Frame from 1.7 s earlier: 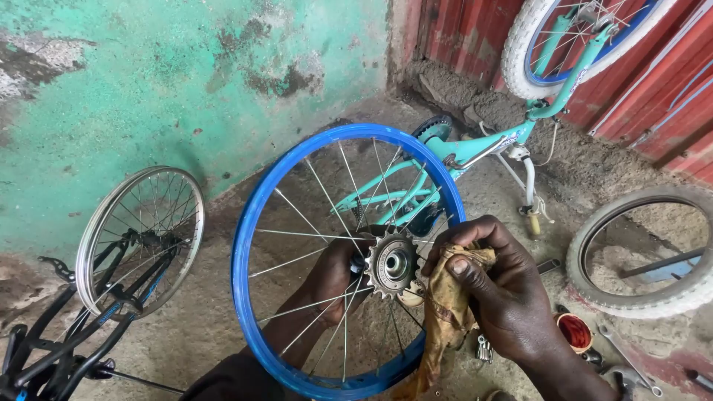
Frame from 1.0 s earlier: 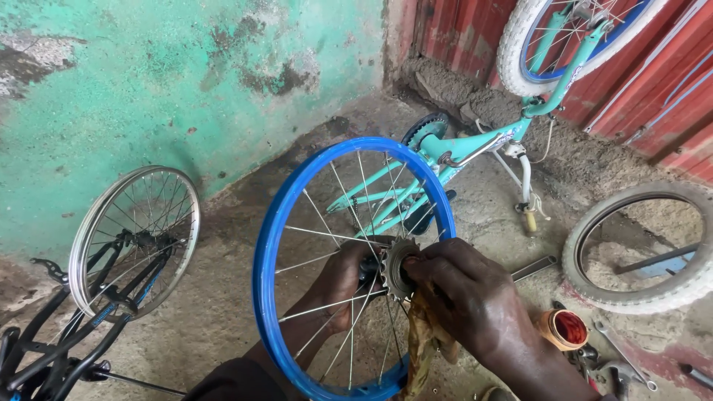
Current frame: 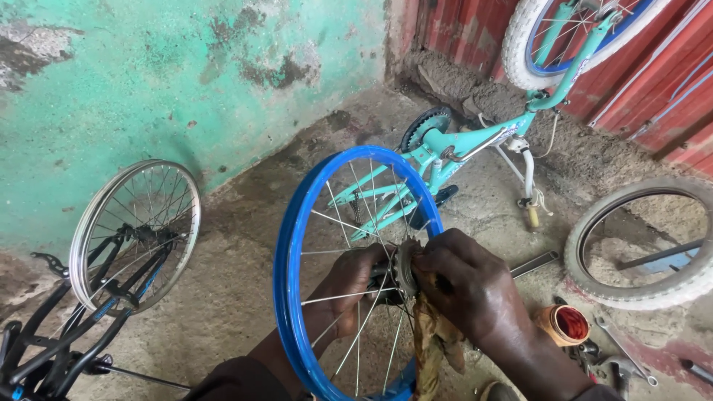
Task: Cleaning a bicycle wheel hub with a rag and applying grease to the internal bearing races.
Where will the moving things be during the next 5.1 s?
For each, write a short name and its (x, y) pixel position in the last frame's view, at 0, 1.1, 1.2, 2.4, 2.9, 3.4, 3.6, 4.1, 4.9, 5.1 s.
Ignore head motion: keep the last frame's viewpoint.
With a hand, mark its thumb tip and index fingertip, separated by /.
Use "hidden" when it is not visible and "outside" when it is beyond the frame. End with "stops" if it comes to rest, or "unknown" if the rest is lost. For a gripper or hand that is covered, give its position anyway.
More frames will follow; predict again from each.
blue-rimmed spoked wheel without tire: (373, 276) (373, 258) (357, 254) (321, 237) (330, 242) (342, 251) (343, 252) stops
dirty yellow-brown rag: (432, 340) (406, 354) (401, 343) (433, 318) (427, 329) (423, 323) (417, 314) (433, 322) (444, 304) (457, 289)
left hand: (387, 247)/(395, 265) (358, 244)/(371, 197) (355, 247)/(371, 199) (317, 215)/(330, 206) (330, 218)/(340, 217) (352, 228)/(358, 236) (358, 231)/(381, 216) (359, 232)/(376, 215) (360, 236)/(371, 236) (356, 232)/(371, 229)
right hand: (416, 278)/(423, 269) (395, 310)/(386, 275) (400, 301)/(387, 274) (453, 268)/(436, 263) (438, 277)/(424, 262) (423, 291)/(428, 259) (424, 296)/(425, 252) (431, 276)/(436, 276) (443, 260)/(432, 265) (469, 245)/(455, 245)

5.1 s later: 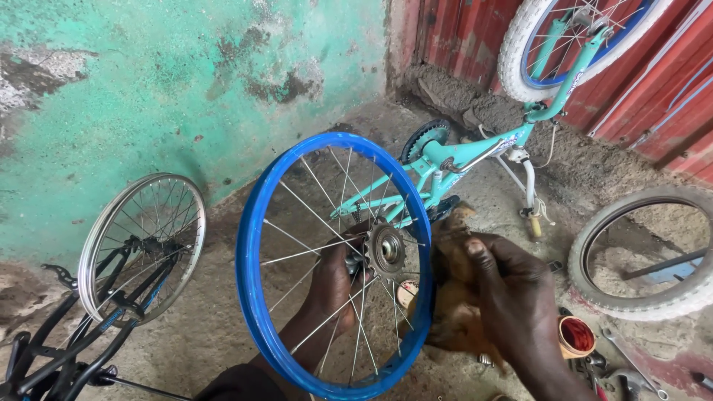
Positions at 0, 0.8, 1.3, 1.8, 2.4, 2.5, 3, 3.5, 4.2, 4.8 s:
blue-rimmed spoked wheel without tire: (348, 264) (357, 269) (358, 267) (358, 270) (353, 266) (353, 266) (353, 264) (367, 269) stops
dirty yellow-brown rag: (457, 295) (454, 291) (467, 288) (469, 295) (463, 320) (462, 324) (437, 331) (430, 333) (427, 323) (426, 333)
left hand: (357, 241)/(371, 237) (364, 237)/(380, 233) (366, 240)/(380, 238) (366, 241)/(379, 243) (357, 242)/(372, 235) (357, 241)/(370, 238) (362, 241)/(380, 235) (363, 249)/(373, 254) (347, 255)/(355, 255) (364, 253)/(374, 253)
right hand: (467, 251)/(453, 252) (457, 251)/(475, 259) (484, 231)/(496, 253) (499, 222)/(498, 223) (470, 242)/(468, 234) (468, 244)/(460, 236) (416, 274)/(418, 269) (423, 277)/(427, 275) (419, 271)/(429, 278) (425, 280)/(428, 274)

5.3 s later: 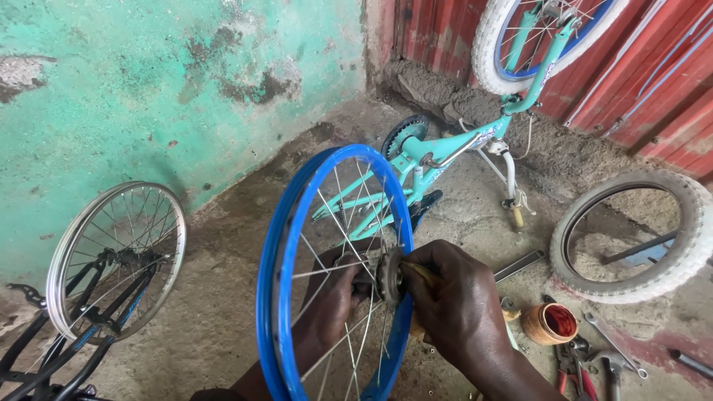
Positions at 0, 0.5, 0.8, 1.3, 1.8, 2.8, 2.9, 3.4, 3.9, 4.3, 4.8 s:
blue-rimmed spoked wheel without tire: (349, 278) (352, 288) (351, 288) (338, 275) (327, 268) (330, 271) (334, 280) (326, 269) (336, 272) (347, 276) (335, 263)
dirty yellow-brown rag: (418, 317) (510, 278) (439, 295) (428, 297) (409, 316) (391, 362) (398, 380) (428, 326) (412, 285) (489, 263) (436, 369)
left hand: (351, 262)/(369, 260) (372, 260)/(390, 278) (361, 268)/(371, 282) (351, 256)/(385, 252) (346, 248)/(369, 223) (346, 252)/(359, 220) (357, 253)/(361, 216) (335, 249)/(347, 230) (345, 253)/(360, 252) (355, 250)/(374, 254) (348, 245)/(365, 209)
right hand: (409, 280)/(412, 276) (402, 280)/(400, 275) (417, 285)/(414, 285) (406, 301)/(404, 293) (396, 305)/(389, 292) (390, 304)/(383, 301) (398, 302)/(385, 301) (422, 261)/(417, 261) (393, 273)/(396, 263) (400, 262)/(402, 257) (436, 267)/(438, 268)

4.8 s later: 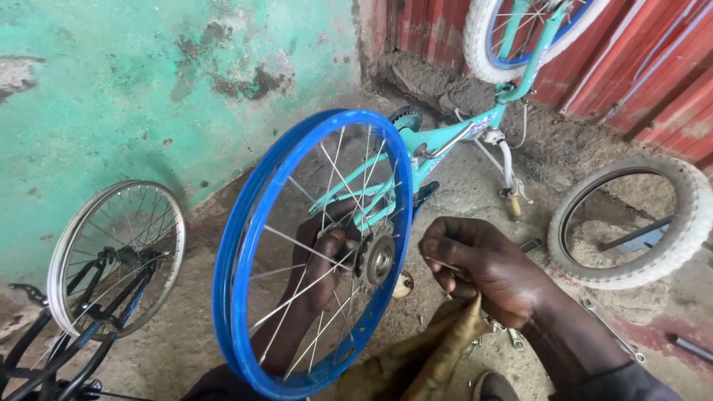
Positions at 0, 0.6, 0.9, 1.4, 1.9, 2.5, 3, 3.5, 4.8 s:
blue-rimmed spoked wheel without tire: (329, 255) (331, 252) (331, 246) (390, 257) (356, 256) (364, 240) (341, 233) (360, 238) (398, 260)
dirty yellow-brown rag: (429, 354) (488, 242) (413, 307) (433, 319) (394, 285) (416, 311) (421, 324) (434, 342) (398, 310)
left hand: (341, 237)/(357, 201) (343, 233)/(354, 231) (344, 228)/(354, 202) (365, 240)/(373, 200) (369, 234)/(367, 229) (340, 225)/(332, 196) (349, 224)/(334, 195) (337, 225)/(329, 200) (375, 256)/(358, 197)
right hand: (428, 256)/(429, 257) (404, 268)/(400, 262) (400, 268)/(393, 270) (426, 234)/(427, 236) (405, 258)/(395, 260) (431, 239)/(408, 268) (397, 262)/(400, 278) (392, 258)/(404, 239) (408, 239)/(414, 238)

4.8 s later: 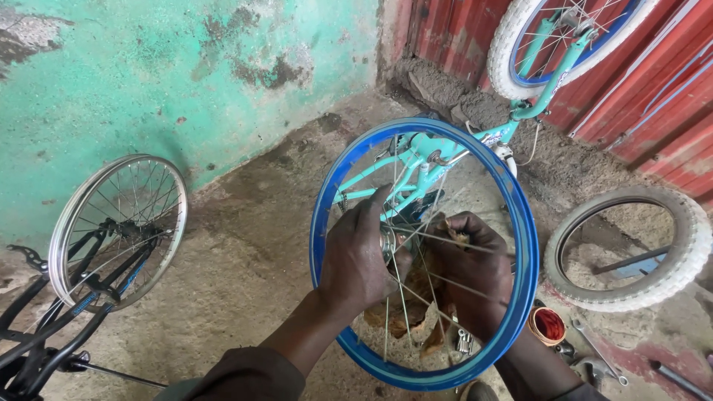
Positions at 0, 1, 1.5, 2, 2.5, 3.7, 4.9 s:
blue-rimmed spoked wheel without tire: (421, 253) (494, 340) (352, 217) (364, 225) (386, 248) (412, 298) (440, 272)
dirty yellow-brown rag: (414, 303) (505, 291) (495, 247) (431, 323) (438, 302) (544, 352) (603, 301)
left hand: (396, 247)/(388, 187) (468, 345)/(490, 308) (351, 203)/(341, 166) (354, 207)/(350, 188) (386, 243)/(386, 251) (401, 306)/(410, 305) (440, 268)/(427, 256)
right hand: (430, 235)/(436, 234) (554, 195)/(541, 205) (529, 197)/(529, 193) (419, 252)/(425, 246) (421, 252)/(418, 239) (570, 336)/(578, 347) (515, 263)/(480, 250)

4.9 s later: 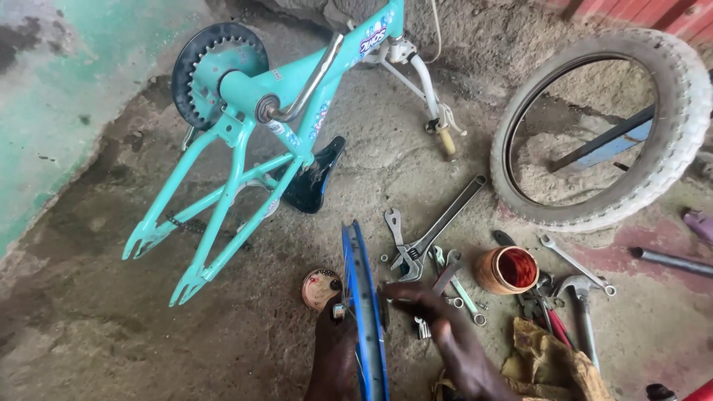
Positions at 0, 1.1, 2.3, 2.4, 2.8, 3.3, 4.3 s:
blue-rimmed spoked wheel without tire: (364, 314) (336, 272) (342, 273) stops
tan jar of red grease: (506, 270) (506, 270) (450, 340) (423, 359) (399, 350) (418, 366) (375, 332)
left hand: (364, 307)/(349, 287) (309, 274)/(289, 265) (393, 334)/(406, 329) (379, 325)/(417, 326) (379, 326)/(399, 309) (420, 354)/(415, 312) (339, 324)/(357, 308)
right hand: (435, 333)/(392, 294) (423, 323)/(414, 323) (460, 369)/(478, 328) outside/(453, 349) outside/(427, 385) (416, 383)/(386, 355) (459, 392)/(431, 338)

